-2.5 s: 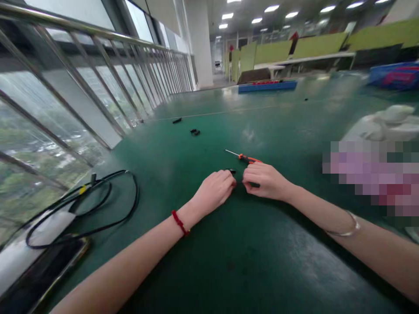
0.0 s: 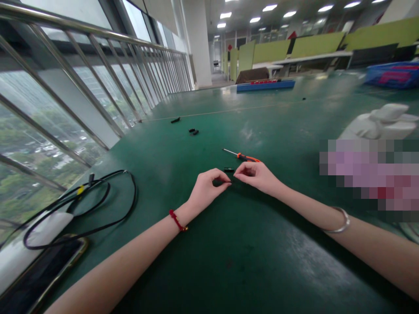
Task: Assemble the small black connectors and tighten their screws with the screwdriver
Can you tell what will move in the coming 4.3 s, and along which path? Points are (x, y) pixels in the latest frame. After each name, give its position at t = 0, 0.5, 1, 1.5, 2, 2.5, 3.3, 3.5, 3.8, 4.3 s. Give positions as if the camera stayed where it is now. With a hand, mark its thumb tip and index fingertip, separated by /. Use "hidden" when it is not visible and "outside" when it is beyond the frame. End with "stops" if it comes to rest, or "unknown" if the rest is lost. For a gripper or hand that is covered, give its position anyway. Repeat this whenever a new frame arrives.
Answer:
tiny dark screw: (233, 181) (234, 179) (234, 180) (235, 180) (234, 181) (234, 180) (234, 169) (234, 169) (234, 168) hidden
left hand: (230, 184)/(229, 184) (234, 182)/(230, 183) (234, 182)/(230, 184) (233, 183)/(230, 186) (234, 183)/(232, 182) (230, 182)/(229, 181) (228, 169)/(227, 167) stops
right hand: (235, 178)/(235, 178) (234, 180)/(237, 179) (234, 181)/(237, 180) (235, 182)/(238, 177) (233, 181)/(238, 184) (234, 179)/(238, 182) (237, 174)/(234, 171) stops

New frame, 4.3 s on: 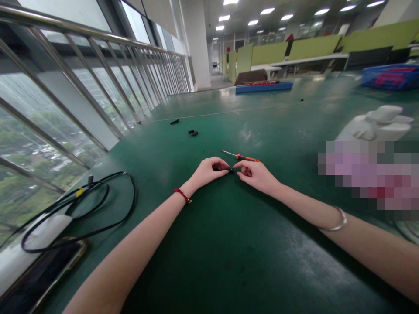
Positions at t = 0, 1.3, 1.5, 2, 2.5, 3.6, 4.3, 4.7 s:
orange and black screwdriver: (244, 158) (239, 144) stops
right hand: (238, 173)/(234, 171) (235, 130)/(245, 136) (235, 130)/(244, 136) (235, 131)/(245, 137) (234, 132)/(244, 138) (235, 132)/(244, 136) (235, 132)/(236, 131) (233, 135)/(236, 131)

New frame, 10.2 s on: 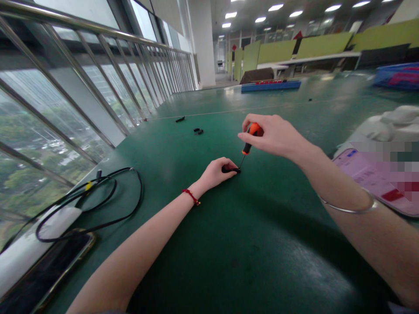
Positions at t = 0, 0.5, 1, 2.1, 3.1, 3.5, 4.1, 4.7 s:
right hand: (242, 136)/(244, 135) (245, 140)/(243, 131) (244, 139)/(243, 131) (244, 139)/(243, 132) (244, 135)/(247, 136) (243, 139)/(243, 131) (243, 136)/(244, 133) (249, 127)/(256, 131)

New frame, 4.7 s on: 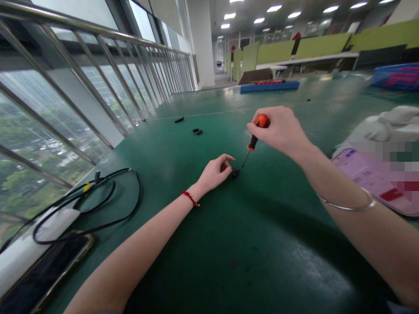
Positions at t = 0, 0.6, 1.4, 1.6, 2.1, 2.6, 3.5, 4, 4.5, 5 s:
orange and black screwdriver: (253, 141) (251, 144) (248, 145) (247, 145) (247, 146) (249, 146) (248, 147) (249, 147) (247, 148) (247, 162)
left hand: (231, 169)/(235, 163) (235, 174)/(236, 172) stops
right hand: (248, 127)/(255, 131) (246, 130)/(251, 135) (245, 136)/(245, 132) (242, 131)/(247, 136) (243, 136)/(242, 130) (243, 133)/(245, 134) (243, 136)/(243, 133) (242, 134)/(245, 136) (239, 138)/(243, 144) (247, 175)/(243, 169)

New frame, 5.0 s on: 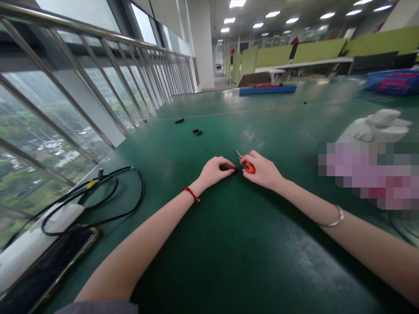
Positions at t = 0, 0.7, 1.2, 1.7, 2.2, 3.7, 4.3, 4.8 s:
orange and black screwdriver: (244, 160) (237, 165) (238, 165) (238, 164) (238, 165) (261, 180) (259, 181) (259, 175)
right hand: (244, 173)/(241, 168) (238, 172)/(237, 171) (238, 172)/(236, 170) (239, 172)/(237, 170) (239, 172)/(237, 170) (258, 181)/(259, 183) (255, 182)/(260, 174) (259, 181)/(263, 170)

